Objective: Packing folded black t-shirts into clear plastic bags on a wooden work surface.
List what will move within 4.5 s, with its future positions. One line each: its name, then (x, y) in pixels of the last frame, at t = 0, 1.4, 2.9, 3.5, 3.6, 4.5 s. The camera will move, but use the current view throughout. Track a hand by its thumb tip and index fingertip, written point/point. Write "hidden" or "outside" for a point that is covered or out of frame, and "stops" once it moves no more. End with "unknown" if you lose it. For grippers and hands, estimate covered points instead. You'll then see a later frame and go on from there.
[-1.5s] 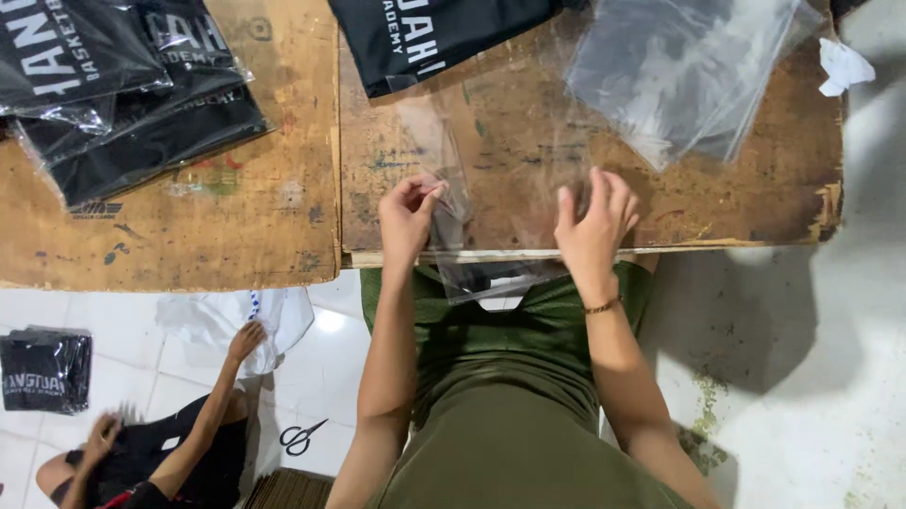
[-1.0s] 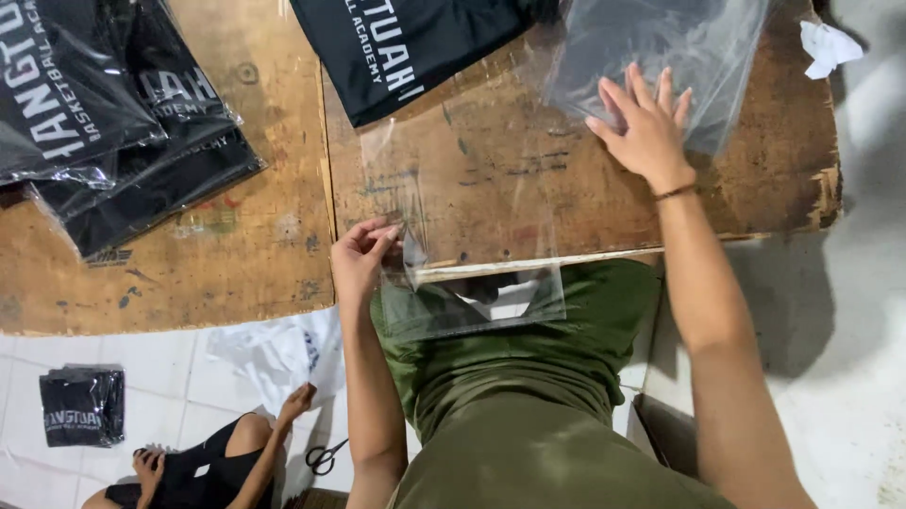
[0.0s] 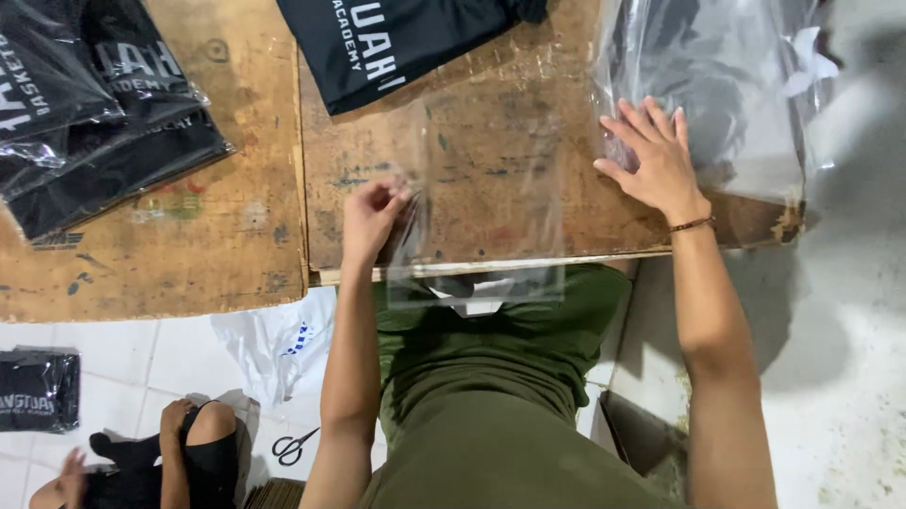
clear plastic bag: (478, 191) (450, 189) (555, 161) (506, 188) (524, 159) (571, 153)
stack of clear plastic bags: (705, 85) (684, 105) stops
left hand: (410, 197)/(403, 186) (389, 209)/(370, 190) (496, 216)/(472, 220) (563, 155)/(514, 73) (583, 165)/(582, 89) (505, 244)/(508, 236)
right hand: (593, 167)/(600, 120) (516, 197)/(533, 184) (536, 196)/(532, 188) (498, 300)/(511, 263) (551, 296)/(576, 246) (643, 195)/(664, 185)

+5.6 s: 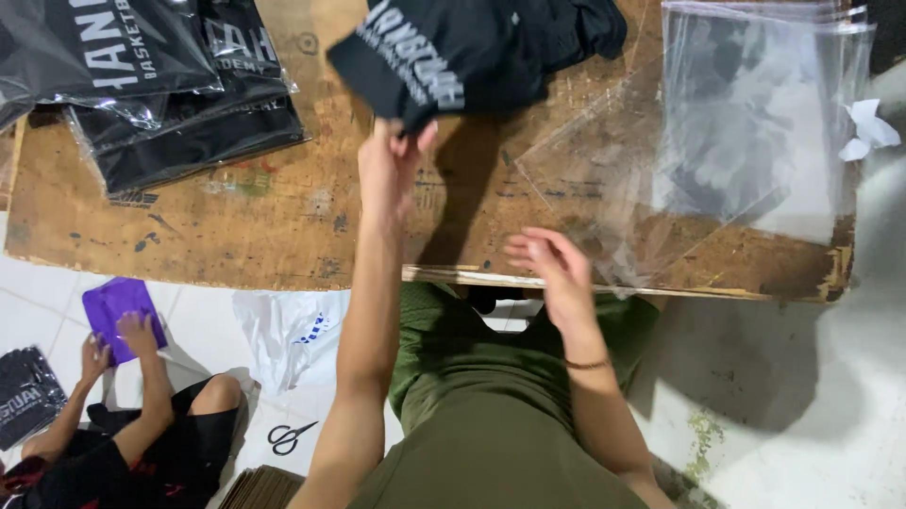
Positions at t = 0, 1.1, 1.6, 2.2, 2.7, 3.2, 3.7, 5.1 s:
clear plastic bag: (644, 177) (644, 177) (644, 177) (644, 177) (644, 177) (653, 204) (652, 193) (637, 193)
folded black t-shirt: (446, 57) (437, 216) (463, 222) (577, 260) (586, 386) (648, 382) (676, 372) (594, 336)
left hand: (405, 115)/(403, 132) (409, 143)/(377, 139) (459, 248)/(437, 250) (545, 425)/(596, 332) (601, 396)/(582, 370) (590, 271)/(594, 236) (586, 241)/(581, 231) (608, 269)/(611, 264)
right hand: (533, 243)/(527, 229) (505, 198)/(479, 198) (480, 248)/(476, 227) (565, 339)/(574, 314) (605, 414)/(604, 367) (678, 406)/(700, 390) (711, 396)/(725, 372) (627, 316)/(625, 311)

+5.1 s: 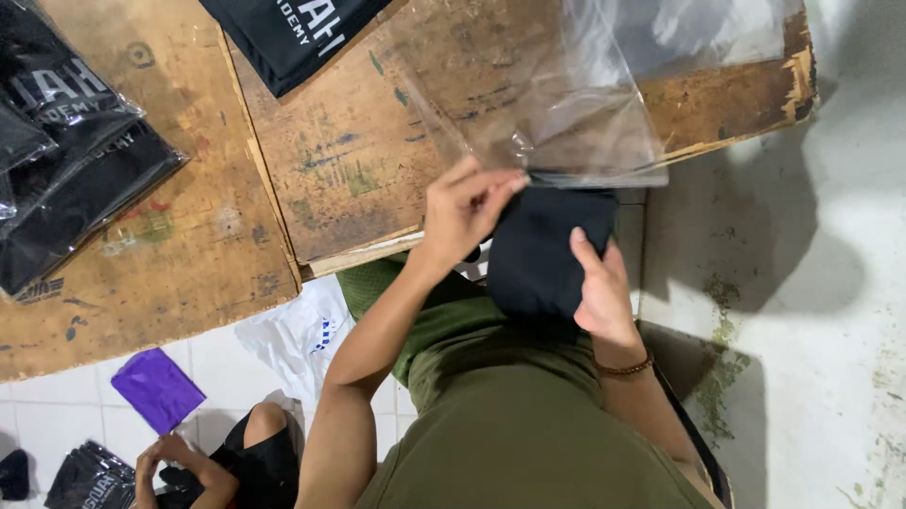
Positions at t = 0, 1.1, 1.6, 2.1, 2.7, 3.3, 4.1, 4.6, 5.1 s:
clear plastic bag: (531, 85) (564, 167) (612, 115) (587, 128) (549, 141) (572, 125) (525, 131) (533, 138) (554, 153)
folded black t-shirt: (552, 254) (553, 211) (577, 160) (576, 151) (532, 136) (523, 144) (512, 118) (520, 108) (518, 138)
left hand: (524, 184)/(525, 177) (628, 398)/(648, 337) (553, 258)/(448, 170) (515, 253)/(452, 212) (551, 280)/(530, 299) (498, 241)/(472, 208) (486, 279)/(470, 289) (520, 321)/(507, 315) (506, 262)/(472, 218)
right hand: (572, 223)/(574, 217) (594, 213)/(644, 175) (630, 177)/(597, 134) (636, 161)/(588, 123) (580, 147)/(598, 126) (600, 117)/(562, 78) (514, 121)/(552, 86) (520, 104)/(588, 63) (551, 73)/(570, 68)

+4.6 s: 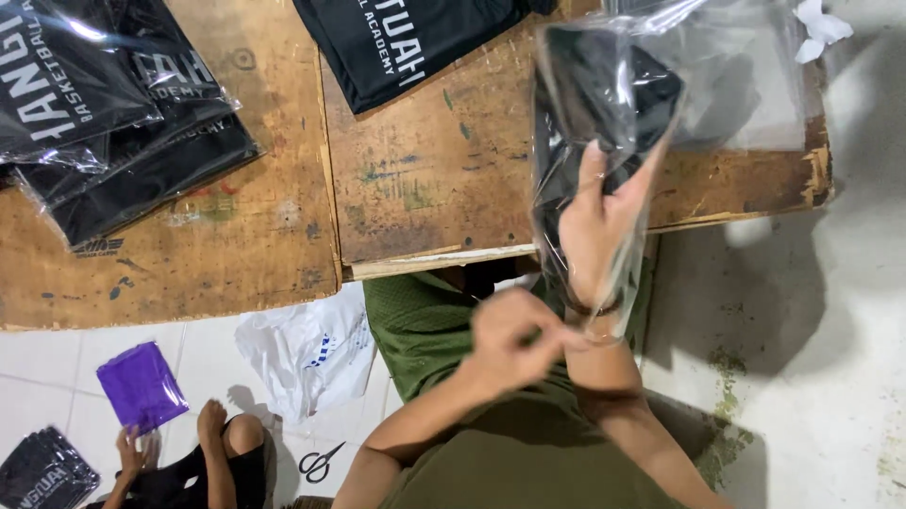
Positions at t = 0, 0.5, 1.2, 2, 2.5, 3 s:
clear plastic bag: (602, 170) (609, 189) (495, 143) (492, 139) (486, 141) (499, 142)
folded black t-shirt: (597, 141) (588, 168) (476, 156) (473, 160) (472, 162) (483, 156)
left hand: (570, 331)/(553, 326) (548, 285)/(519, 240) (353, 118)/(375, 108) (356, 132)/(378, 117) (353, 139)/(375, 116) (353, 140)/(379, 120)
right hand: (599, 137)/(664, 112) (633, 114)/(641, 117) (449, 125)/(437, 78) (456, 136)/(463, 108) (466, 134)/(463, 136) (505, 112)/(475, 91)

